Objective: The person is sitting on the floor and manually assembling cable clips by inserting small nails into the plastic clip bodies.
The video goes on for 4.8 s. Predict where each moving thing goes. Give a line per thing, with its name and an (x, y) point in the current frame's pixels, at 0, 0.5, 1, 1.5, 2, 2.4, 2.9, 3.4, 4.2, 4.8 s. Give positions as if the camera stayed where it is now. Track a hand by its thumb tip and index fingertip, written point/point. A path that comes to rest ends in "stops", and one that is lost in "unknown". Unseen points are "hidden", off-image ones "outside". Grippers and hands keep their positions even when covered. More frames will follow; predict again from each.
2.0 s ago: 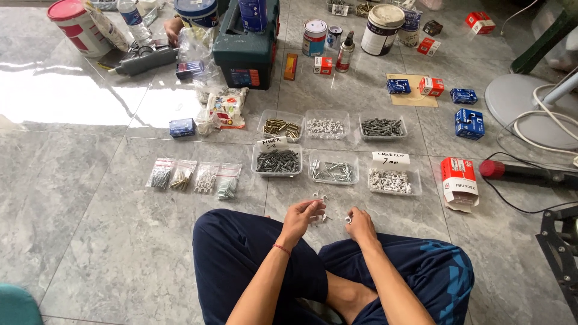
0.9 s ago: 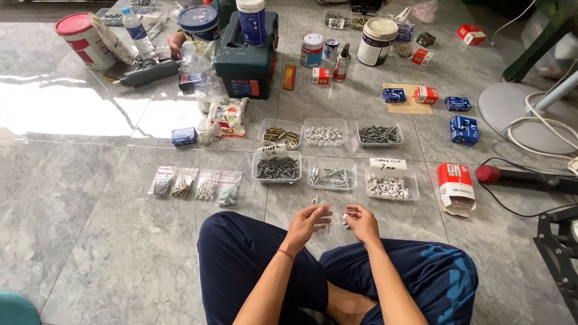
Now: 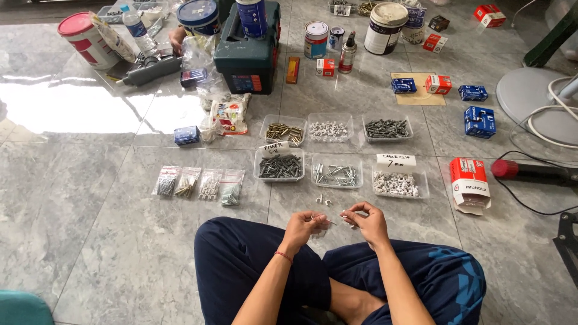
white cable clip: (343, 214) (342, 210) (328, 218) (328, 219) (326, 221) hidden hidden hidden hidden hidden
left hand: (325, 217)/(325, 219) (329, 222)/(328, 217) (332, 229)/(328, 220) (331, 231)/(326, 221) (331, 232)/(327, 222) (334, 232)/(331, 223) (333, 226)/(331, 220) (325, 217)/(325, 212) (320, 209)/(319, 204) (323, 215)/(318, 206)
right hand: (345, 213)/(351, 213) (343, 211)/(350, 211) (330, 221)/(331, 216) (331, 222)/(330, 219) (331, 223)/(328, 221) (330, 225)/(330, 219) (324, 222)/(325, 217) (316, 237)/(318, 228) (319, 228)/(318, 222) (323, 229)/(322, 225)

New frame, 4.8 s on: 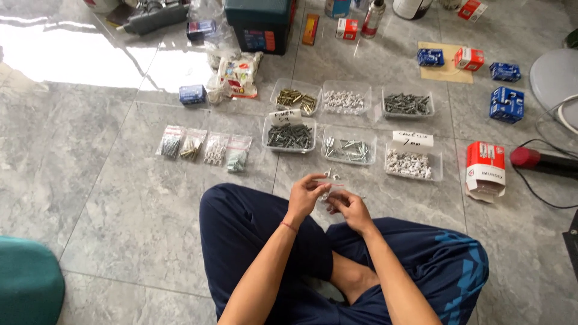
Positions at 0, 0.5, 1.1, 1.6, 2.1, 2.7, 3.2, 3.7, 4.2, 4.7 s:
left hand: (331, 186)/(326, 177) (336, 188)/(331, 179) (330, 195)/(327, 187) (330, 195)/(329, 188) (330, 196)/(329, 191) (329, 195)/(328, 189) (330, 199)/(328, 191) (330, 200)/(329, 195) (329, 197)/(329, 195) (328, 189)/(328, 186)
right hand: (330, 200)/(328, 196) (329, 196)/(328, 192) (334, 193)/(333, 190) (331, 198)/(331, 191) (334, 193)/(334, 190) (334, 194)/(335, 190) (336, 195)/(334, 192) (336, 193)/(335, 191) (337, 193)/(335, 189) (337, 185)/(336, 183)

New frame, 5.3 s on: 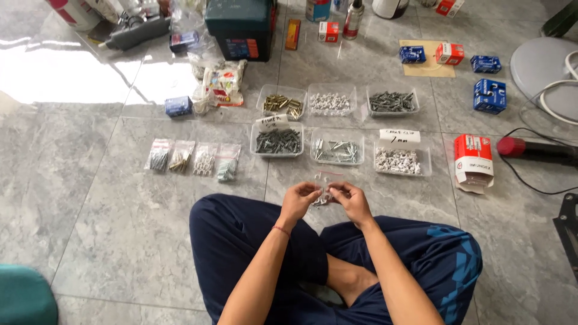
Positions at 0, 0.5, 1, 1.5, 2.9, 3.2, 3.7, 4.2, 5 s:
small clear zip bag: (327, 189) (322, 196) (315, 192) (314, 193) (316, 197) (317, 194) (319, 190) stops
white cable clip: hidden hidden (349, 198) (350, 199) (322, 173) (328, 173) (325, 177) hidden hidden
left hand: (322, 194)/(318, 188) (324, 182)/(327, 182) (304, 177)/(311, 176) (302, 176)/(310, 173) (327, 189)/(324, 182) (332, 190)/(327, 180) (332, 187)/(327, 180) (330, 184)/(323, 171) (319, 174)/(313, 170)
right hand: (330, 189)/(328, 185) (319, 202)/(317, 195) (343, 205)/(349, 188) (348, 202)/(348, 194) (322, 176)/(321, 170) (329, 178)/(330, 173) (327, 180)/(327, 176) (323, 183)/(321, 175) (318, 194)/(320, 193)

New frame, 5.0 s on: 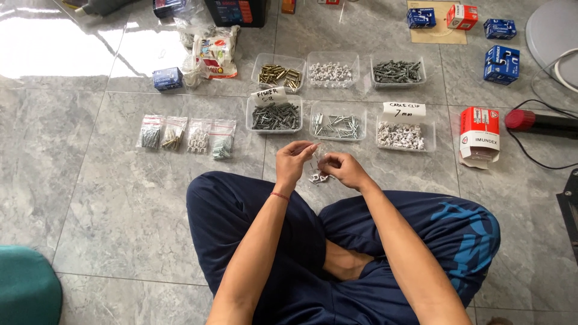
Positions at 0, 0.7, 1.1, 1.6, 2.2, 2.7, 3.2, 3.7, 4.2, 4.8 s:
left hand: (318, 146)/(312, 143) (313, 145)/(308, 141) (319, 151)/(309, 141) (321, 152)/(310, 137) (321, 154)/(316, 149) (324, 159)/(319, 153) (324, 155)/(316, 147) (326, 159)/(320, 154) (323, 158)/(320, 155) (323, 156)/(320, 150)

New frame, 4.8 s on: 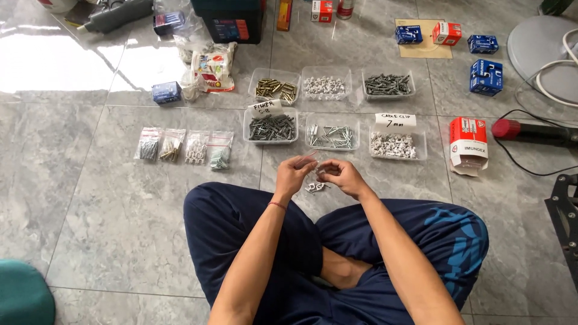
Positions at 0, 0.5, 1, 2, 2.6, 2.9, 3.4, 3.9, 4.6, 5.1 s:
small clear zip bag: (313, 170) (313, 171) (318, 171) (313, 164) (308, 163) (301, 159) (300, 163) stops
white cable clip: (320, 186) (320, 186) (320, 186) (320, 186) (320, 186) (318, 187) (316, 189) (320, 189) (319, 174) (322, 172)
left hand: (318, 166)/(315, 160) (319, 168)/(315, 164) (320, 167)/(313, 158) (313, 168)/(307, 169) (308, 163)/(306, 161) (301, 156)/(299, 156) (299, 159)/(299, 154) (301, 163)/(302, 156) (305, 159)/(309, 159) (300, 159)/(305, 158)
right hand: (319, 177)/(318, 168) (320, 173)/(318, 167) (319, 171)/(319, 165) (343, 163)/(337, 169) (312, 185)/(315, 167) (313, 193)/(311, 185) (316, 195)/(314, 185) (321, 195)/(321, 188) (318, 179)/(317, 171) (323, 181)/(318, 163)

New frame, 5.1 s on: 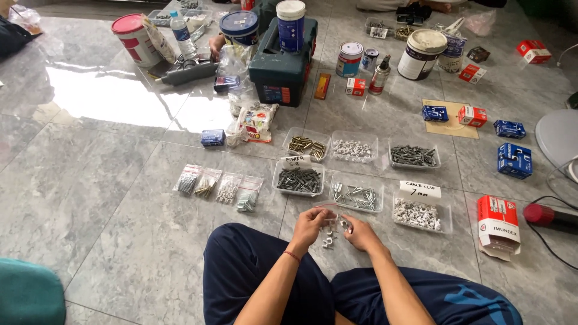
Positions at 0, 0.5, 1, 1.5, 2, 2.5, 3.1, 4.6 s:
small clear zip bag: (328, 218) (319, 210) (327, 221) (329, 222) (327, 223) (325, 216) (328, 220) (333, 225)
white cable clip: (346, 226) (343, 234) stops
white cable clip: hidden hidden hidden hidden hidden hidden (336, 229) (351, 203)
left hand: (327, 210)/(331, 209) (317, 203)/(322, 202) (327, 209)/(331, 208) (333, 211)/(335, 210) (331, 212)/(333, 211) (322, 206)/(325, 204) (325, 210)/(329, 209) (344, 219)/(341, 217)
right hand: (345, 235)/(342, 217) (345, 238)/(339, 230) (344, 231)/(343, 221) (344, 225)/(341, 214) (352, 212)/(352, 204) (331, 236)/(333, 235) (333, 233)/(337, 233) (348, 205)/(351, 203)

